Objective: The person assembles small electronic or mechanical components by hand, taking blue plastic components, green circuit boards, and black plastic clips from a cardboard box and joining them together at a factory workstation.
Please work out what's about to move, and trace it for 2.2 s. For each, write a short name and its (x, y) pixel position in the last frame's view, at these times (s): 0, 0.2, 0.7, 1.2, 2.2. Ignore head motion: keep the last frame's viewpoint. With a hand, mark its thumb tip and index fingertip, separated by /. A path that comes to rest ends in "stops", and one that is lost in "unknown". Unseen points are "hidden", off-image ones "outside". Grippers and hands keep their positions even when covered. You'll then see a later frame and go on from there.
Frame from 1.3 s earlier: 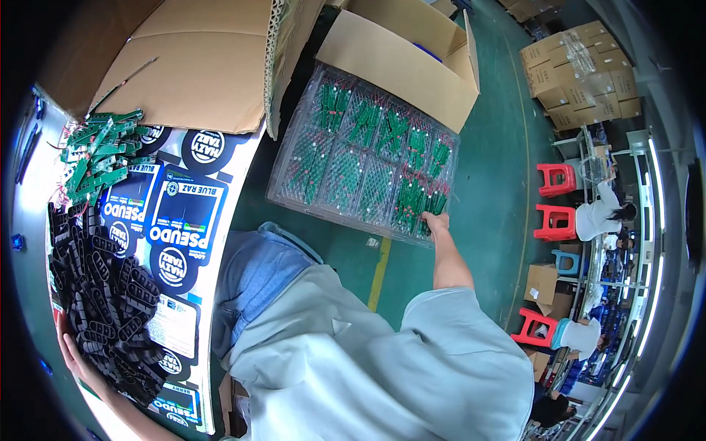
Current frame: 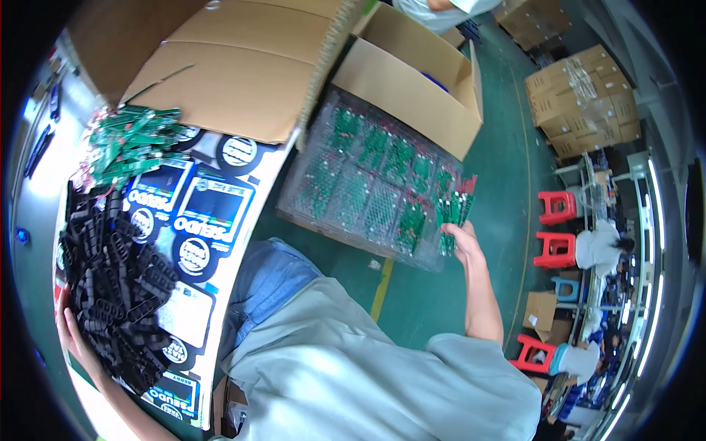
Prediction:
bunch of green circuit boards with red wires: (455, 214) (424, 215) (102, 149) (108, 151) (90, 201)
left hand: (64, 308)/(62, 288) (77, 302)/(75, 284) (82, 298)/(76, 282) (84, 299)/(75, 281) (77, 296)/(75, 281)
right hand: (444, 229)/(445, 224) (416, 244)/(413, 223) (131, 170)/(124, 147) (133, 150)/(132, 112) (54, 165)/(52, 146)

